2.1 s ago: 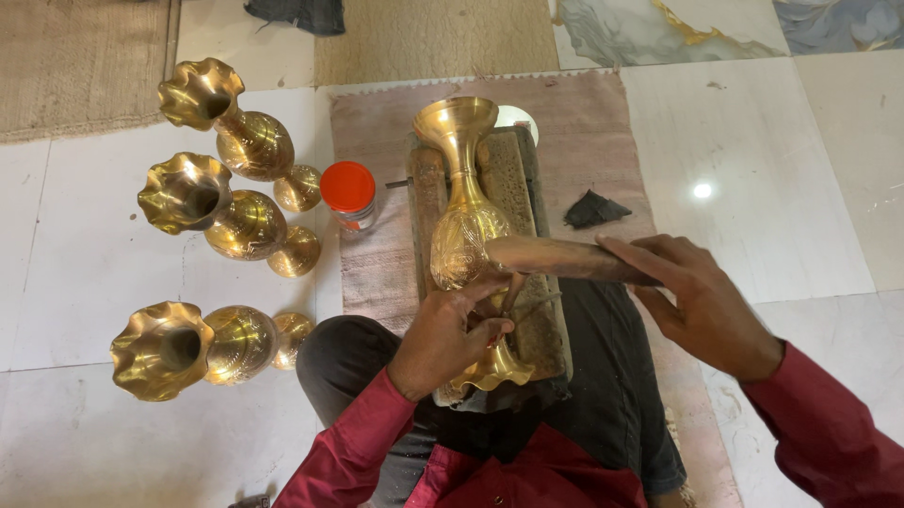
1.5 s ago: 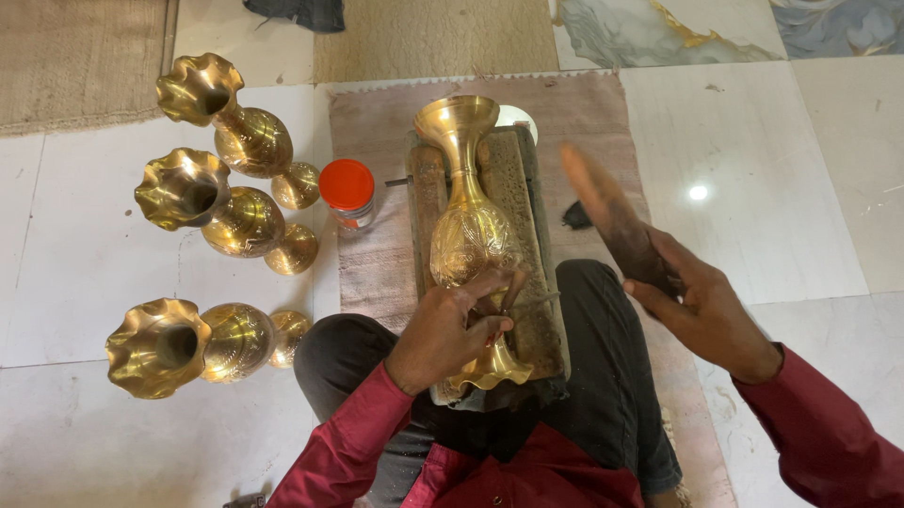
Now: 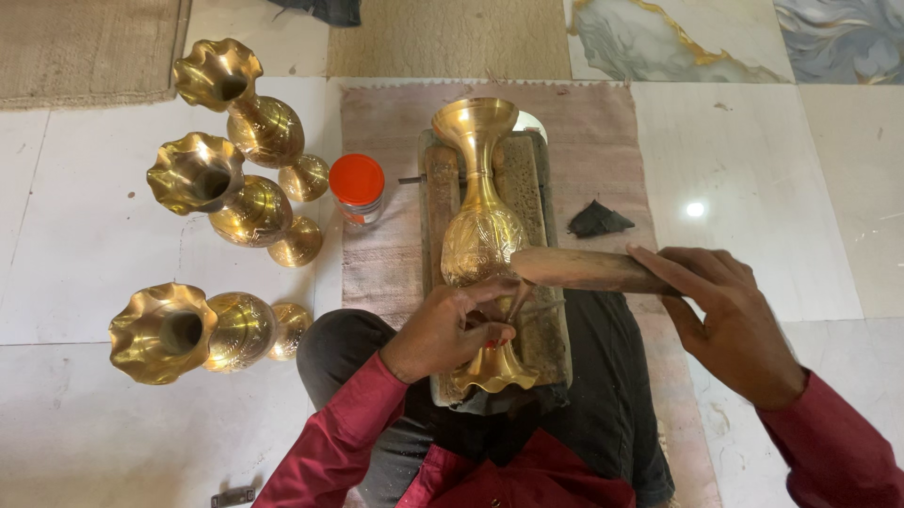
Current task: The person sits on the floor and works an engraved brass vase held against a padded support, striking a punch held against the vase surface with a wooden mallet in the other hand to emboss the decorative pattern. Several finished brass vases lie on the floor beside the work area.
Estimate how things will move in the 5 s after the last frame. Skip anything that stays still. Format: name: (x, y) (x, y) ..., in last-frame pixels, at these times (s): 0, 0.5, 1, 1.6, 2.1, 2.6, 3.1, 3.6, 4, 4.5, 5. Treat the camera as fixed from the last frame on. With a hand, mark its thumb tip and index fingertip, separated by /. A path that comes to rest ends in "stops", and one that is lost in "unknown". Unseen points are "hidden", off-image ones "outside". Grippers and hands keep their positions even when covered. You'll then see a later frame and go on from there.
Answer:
wooden mallet stick: (614, 272) (624, 264) (637, 258) (617, 269) (617, 267) (622, 257) (623, 249) (616, 252) (629, 259) (615, 260) (591, 277)
small engraving punch: (516, 303) (513, 304) (508, 306) (503, 306) (499, 307) (496, 309) (494, 310) (492, 310) (490, 309) (484, 316) (457, 298)
left hand: (516, 337)/(524, 288) (510, 337)/(520, 285) (507, 341)/(516, 289) (500, 338)/(509, 297) (497, 339)/(509, 300) (494, 334)/(505, 295) (492, 338)/(498, 293) (486, 336)/(496, 299) (490, 339)/(502, 308) (483, 342)/(485, 308) (471, 313)/(460, 308)
right hand: (660, 303)/(638, 251) (664, 300)/(644, 242) (658, 298)/(646, 235) (665, 288)/(637, 246) (665, 287)/(640, 245) (665, 291)/(640, 233) (656, 287)/(638, 221) (656, 288)/(636, 224) (674, 277)/(623, 235) (665, 278)/(612, 240) (635, 314)/(619, 264)

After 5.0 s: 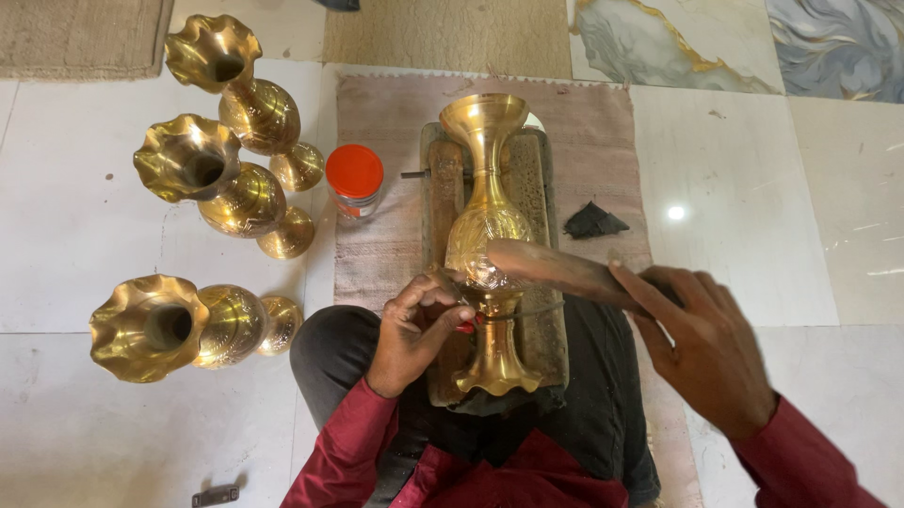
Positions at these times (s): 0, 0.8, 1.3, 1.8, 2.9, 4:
wooden mallet stick: (590, 279) (599, 289) (620, 277) (632, 275) (625, 277) (663, 256)
small engraving punch: (455, 296) (526, 289) stops
left hand: (468, 312)/(458, 306) (517, 318)/(524, 276) (512, 314)/(526, 272) (514, 317)/(527, 282) (515, 315)/(528, 276) (514, 320)/(534, 278)
right hand: (632, 317)/(619, 268) (627, 330)/(626, 278) (659, 311)/(646, 263) (654, 314)/(652, 261) (667, 308)/(654, 260) (659, 308)/(671, 251)

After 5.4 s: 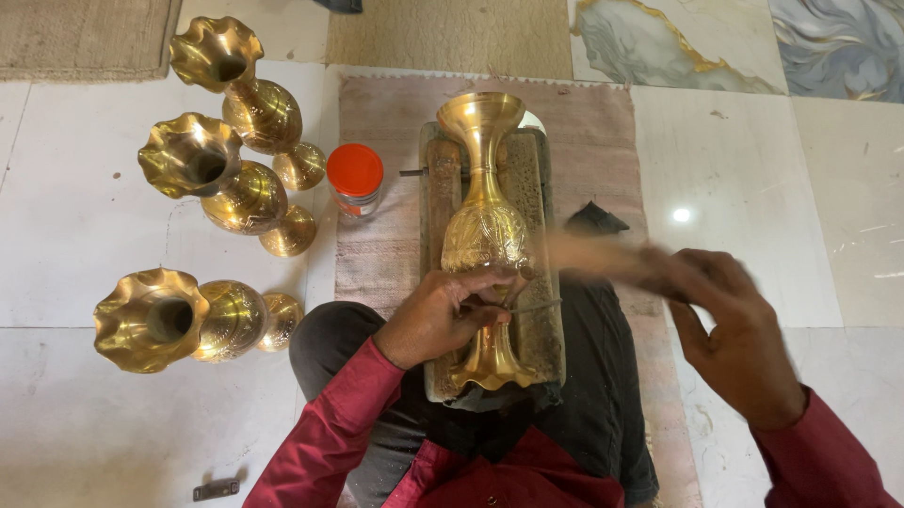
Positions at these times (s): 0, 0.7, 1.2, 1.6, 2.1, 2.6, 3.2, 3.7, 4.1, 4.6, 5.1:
wooden mallet stick: (636, 267) (628, 269) (645, 263) (637, 261) (639, 255) (641, 254) (630, 261) (607, 372) (488, 417) (519, 342) (520, 324)
small engraving punch: (511, 294) (508, 299) (505, 300) (500, 300) (497, 300) (493, 302) (487, 296) (418, 345) (446, 358) (434, 382) (486, 400)
left hand: (504, 318)/(519, 273) (502, 321)/(518, 278) (497, 322)/(514, 284) (497, 321)/(507, 285) (494, 322)/(499, 291) (493, 325)/(498, 310) (478, 314)/(482, 302) (452, 372)/(439, 349) (459, 377)/(448, 352) (441, 363)/(444, 360) (468, 387)/(474, 384)
right hand: (667, 301)/(649, 251) (684, 291)/(647, 251) (680, 282)/(654, 246) (677, 282)/(633, 242) (683, 277)/(630, 239) (693, 270)/(628, 238) (664, 283)/(633, 244) (548, 380)/(567, 370) (520, 394)/(516, 375) (513, 365)/(528, 346) (512, 369)/(513, 335)

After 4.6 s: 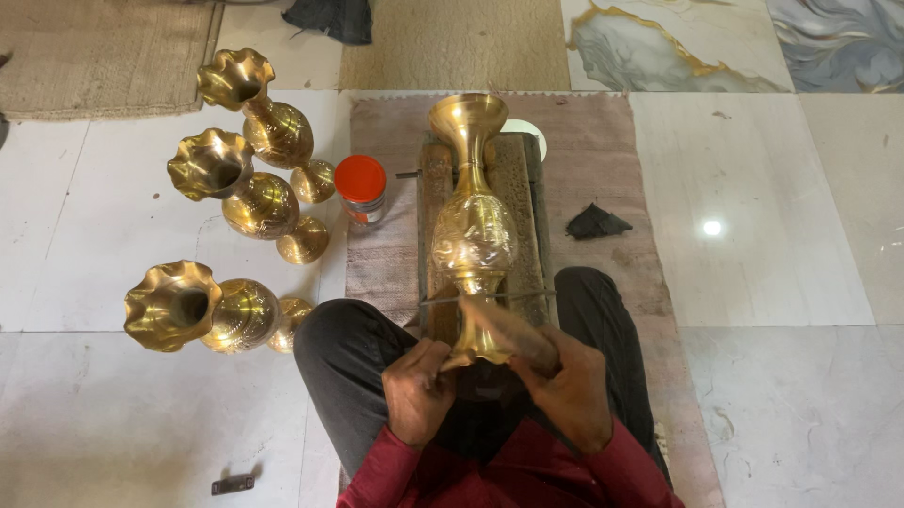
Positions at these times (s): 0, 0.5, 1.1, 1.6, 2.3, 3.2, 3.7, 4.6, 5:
wooden mallet stick: (520, 339) (522, 322) (612, 263) (560, 266) (552, 243) (605, 258) (612, 268) (583, 301) (615, 277)
small engraving punch: (436, 378) (483, 390) (434, 324) (453, 304) (455, 300) (474, 298) (490, 289) (515, 295) (515, 296)
left hand: (444, 361)/(446, 356) (466, 379)/(471, 374) (432, 338)/(437, 317) (467, 322)/(458, 297) (468, 325)/(448, 287) (475, 321)/(468, 288) (485, 315)/(482, 271) (502, 322)/(517, 283) (499, 325)/(514, 284)
right hand: (514, 362)/(529, 343) (515, 366)/(515, 333) (604, 322)/(616, 276) (602, 302)/(585, 243) (610, 279)/(576, 219) (637, 285)/(590, 236) (647, 294)/(611, 245) (630, 342)/(603, 286) (626, 318)/(624, 261)

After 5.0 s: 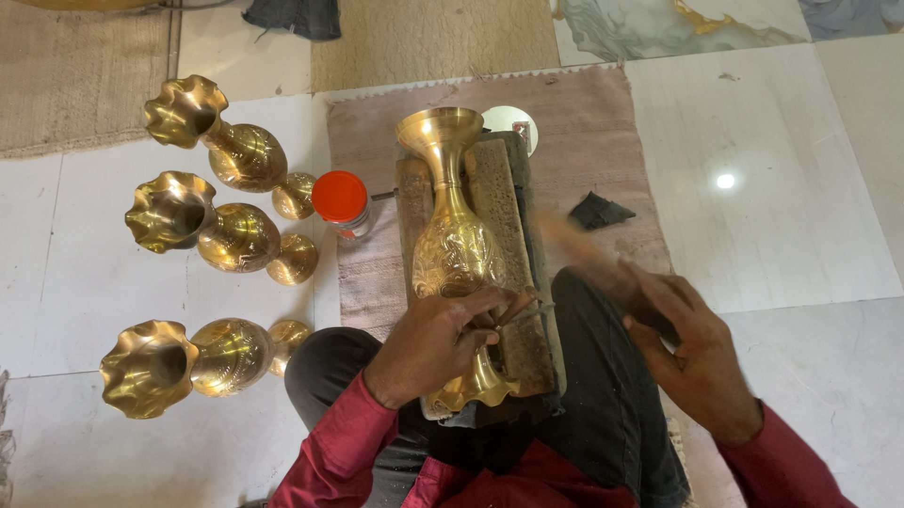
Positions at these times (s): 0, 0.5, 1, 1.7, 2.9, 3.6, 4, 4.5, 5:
wooden mallet stick: (617, 281) (595, 266) (587, 258) (596, 279) (570, 246) (615, 265) (624, 290) (631, 282) (595, 255)
small engraving punch: (511, 310) (490, 307) (464, 316) (453, 328) (452, 312) (487, 300) (501, 314) (503, 317) (491, 308)
left hand: (497, 343)/(510, 298) (487, 337)/(488, 298) (474, 339)/(458, 303) (473, 349)/(455, 326) (468, 333)/(448, 303) (487, 330)/(485, 286) (487, 344)/(511, 301) (495, 343)/(513, 306) (492, 334)/(497, 292)
right hand: (631, 323)/(626, 264) (642, 292)/(594, 245) (633, 282)/(568, 242) (648, 301)/(579, 262) (607, 272)/(531, 237) (658, 293)/(618, 242) (662, 315)/(633, 274) (665, 304)/(625, 263) (642, 283)/(603, 231)

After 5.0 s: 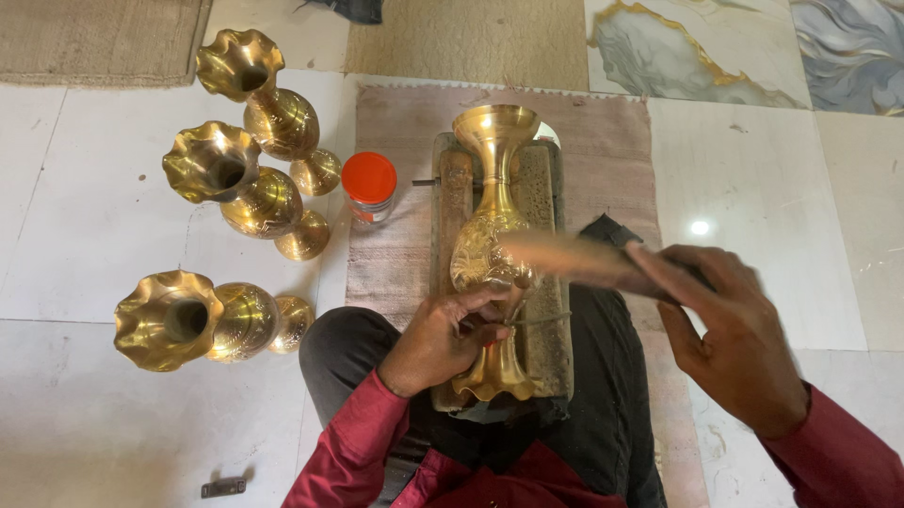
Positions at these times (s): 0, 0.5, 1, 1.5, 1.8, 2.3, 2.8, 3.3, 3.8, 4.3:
wooden mallet stick: (621, 270) (582, 225) (567, 235) (590, 245) (597, 250) (599, 235) (561, 221) (573, 218) (585, 219) (589, 228)
small engraving punch: (508, 309) (482, 305) (470, 307) (466, 313) (461, 309) (451, 301) (456, 305) (463, 294) (475, 292) (486, 299)
left hand: (506, 334)/(517, 294) (493, 334)/(483, 298) (486, 330)/(469, 294) (484, 336)/(465, 306) (481, 335)/(465, 316) (477, 323)/(461, 298) (479, 324)/(459, 289) (484, 321)/(468, 287) (489, 321)/(474, 281) (490, 327)/(485, 285)
right hand: (661, 303)/(636, 248) (630, 270)/(600, 199) (614, 260)/(535, 221) (618, 268)/(534, 237) (625, 279)/(561, 239) (636, 270)/(572, 218) (600, 247)/(509, 222) (612, 235)/(530, 204) (629, 254)/(556, 198) (646, 269)/(608, 199)

